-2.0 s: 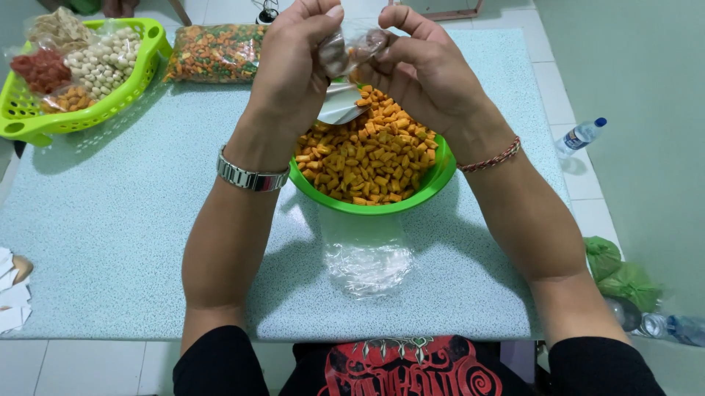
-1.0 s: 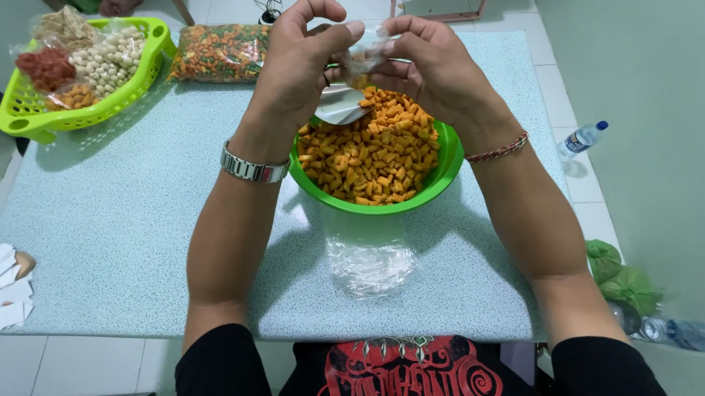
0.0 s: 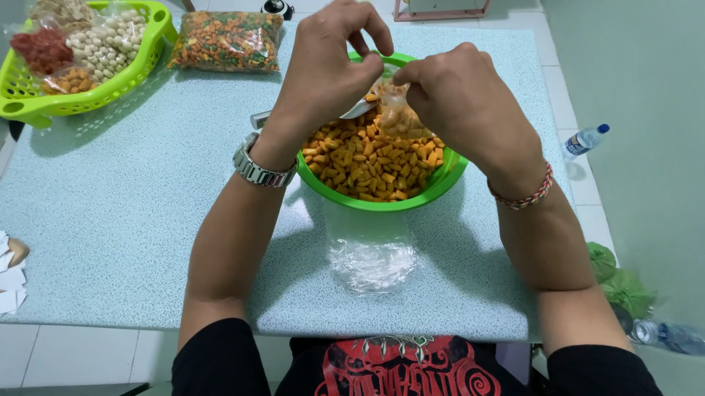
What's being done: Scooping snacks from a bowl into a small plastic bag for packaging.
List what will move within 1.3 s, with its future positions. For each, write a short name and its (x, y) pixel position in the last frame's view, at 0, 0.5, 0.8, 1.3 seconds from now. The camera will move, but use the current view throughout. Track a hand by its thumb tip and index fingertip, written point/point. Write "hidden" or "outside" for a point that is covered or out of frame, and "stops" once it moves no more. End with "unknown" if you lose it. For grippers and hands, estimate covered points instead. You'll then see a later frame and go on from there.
left hand: (375, 55)/(387, 63) (377, 109)/(387, 117) (385, 134)/(388, 119) (374, 129)/(398, 117)
right hand: (420, 84)/(399, 81) (427, 90)/(411, 88) (437, 91)/(410, 100) (410, 89)/(399, 83)

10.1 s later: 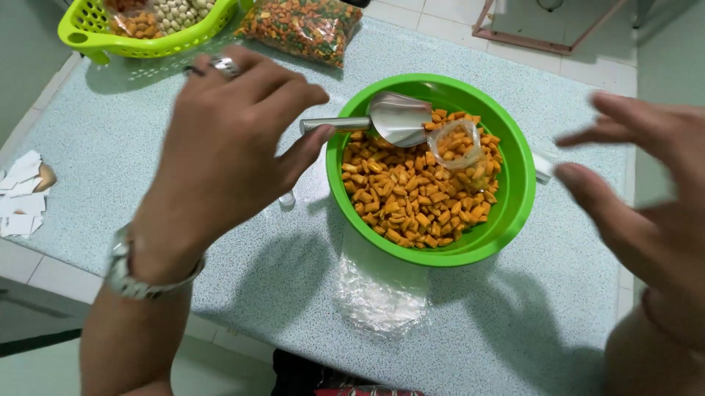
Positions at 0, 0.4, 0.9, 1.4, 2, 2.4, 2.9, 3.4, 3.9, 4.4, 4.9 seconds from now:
small clear plastic snack bag: (463, 152) (463, 152) (463, 152) (450, 144) (456, 146) (471, 147) (470, 153) (475, 165) (546, 127) (499, 152) (506, 126)
metal scoop: (394, 119) (391, 120) (365, 142) (366, 143) (388, 116) (423, 113) (444, 104) (376, 141) (390, 153) (397, 174) (397, 174)
left hand: (334, 135)/(318, 105) (346, 117)/(328, 125) (303, 114)/(295, 135) (315, 141)/(328, 134) (311, 100)/(315, 114) (342, 92)/(362, 105) (397, 70)/(392, 77) (296, 110)/(310, 121) (326, 147)/(353, 134) (476, 138)/(488, 131) (441, 159)/(439, 79)
right hand: (525, 163)/(561, 93) (453, 195)/(451, 106) (462, 203)/(462, 125) (466, 181)/(464, 125) (461, 185)/(462, 129) (462, 184)/(462, 128) (464, 185)/(472, 141) (469, 188)/(466, 147) (488, 139)/(512, 114) (449, 184)/(460, 118) (465, 160)/(482, 102)

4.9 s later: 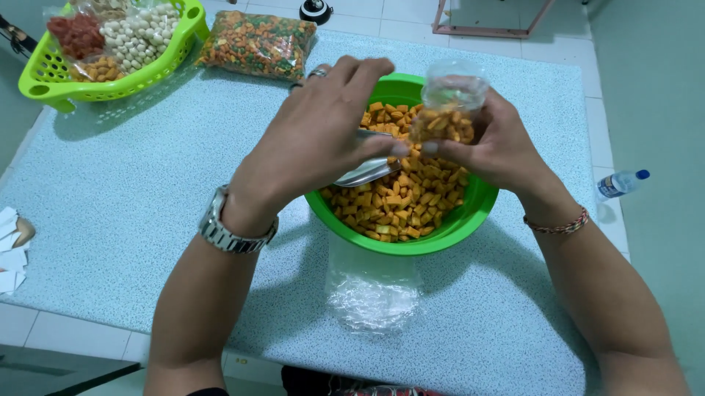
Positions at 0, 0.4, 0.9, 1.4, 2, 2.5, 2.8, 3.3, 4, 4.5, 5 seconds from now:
small clear plastic snack bag: (448, 110) (443, 114) (464, 96) (459, 96) (445, 116) (478, 83) (471, 88) (452, 102) (442, 110) (469, 92) (455, 102)
metal scoop: (361, 165) (368, 152) (375, 142) (375, 129) (395, 76) (365, 119) (371, 134) (362, 119) (403, 42) (382, 113) (355, 107)
left hand: (401, 151)/(386, 76) (344, 193)/(353, 124) (360, 176)/(386, 105) (348, 168)/(374, 93) (347, 74)/(399, 17) (337, 146)/(354, 87) (347, 149)/(365, 108) (324, 159)/(359, 78) (343, 49)/outside (353, 127)/(378, 93) (325, 146)/(349, 67)
right hand: (427, 149)/(434, 92) (432, 128)/(435, 103) (439, 116)/(453, 86) (436, 120)/(448, 89) (425, 134)/(429, 100) (448, 106)/(462, 81) (442, 109)/(464, 77) (432, 123)/(447, 88) (427, 134)/(434, 100) (443, 119)/(459, 83) (433, 124)/(451, 87)

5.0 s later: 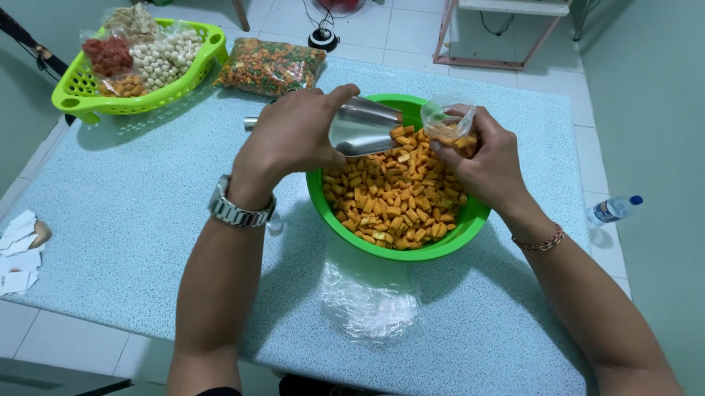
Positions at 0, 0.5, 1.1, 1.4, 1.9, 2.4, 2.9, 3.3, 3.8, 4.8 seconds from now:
small clear plastic snack bag: (451, 124) (439, 139) (457, 122) (459, 121) (453, 122) (442, 133) (462, 114) (460, 111) (448, 115) (422, 135)
metal scoop: (360, 126) (372, 100) (374, 133) (380, 148) (363, 127) (389, 92) (359, 125) (378, 150) (385, 149) (345, 94)
left hand: (332, 161)/(356, 91) (330, 135)/(362, 52) (343, 147)/(366, 111) (357, 166)/(376, 123) (337, 163)/(356, 93) (337, 117)/(382, 36) (340, 155)/(343, 89) (356, 170)/(373, 128) (363, 169)/(385, 123) (324, 146)/(340, 50)
right hand: (431, 144)/(447, 112) (422, 158)/(432, 124) (429, 141)/(451, 107) (440, 139)/(449, 108) (436, 142)/(445, 111) (427, 151)/(433, 121) (439, 137)/(447, 103) (455, 117)/(449, 98) (435, 126)/(447, 86) (411, 155)/(413, 121)

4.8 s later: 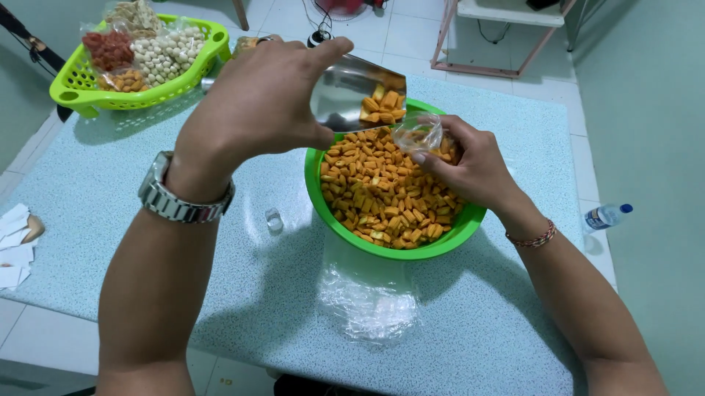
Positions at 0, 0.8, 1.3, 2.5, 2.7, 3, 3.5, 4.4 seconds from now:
small clear plastic snack bag: (426, 137) (431, 141) (430, 140) (426, 139) (426, 140) (426, 138) (429, 131) (447, 124)
metal scoop: (355, 95) (374, 108) (371, 103) (374, 97) (386, 95) (391, 84) (414, 61) (378, 156)
left hand: (332, 146)/(351, 51) (338, 143)/(373, 61) (339, 145)/(367, 59) (341, 134)/(370, 47) (347, 129)/(390, 40) (338, 78)/(395, 27) (366, 66)/(440, 28) (368, 194)/(360, 128)
right hand: (416, 158)/(418, 124) (417, 158)/(417, 122) (417, 158)/(417, 125) (416, 157)/(417, 126) (415, 157)/(418, 126) (416, 156)/(418, 124) (422, 150)/(424, 114) (437, 138)/(438, 108)

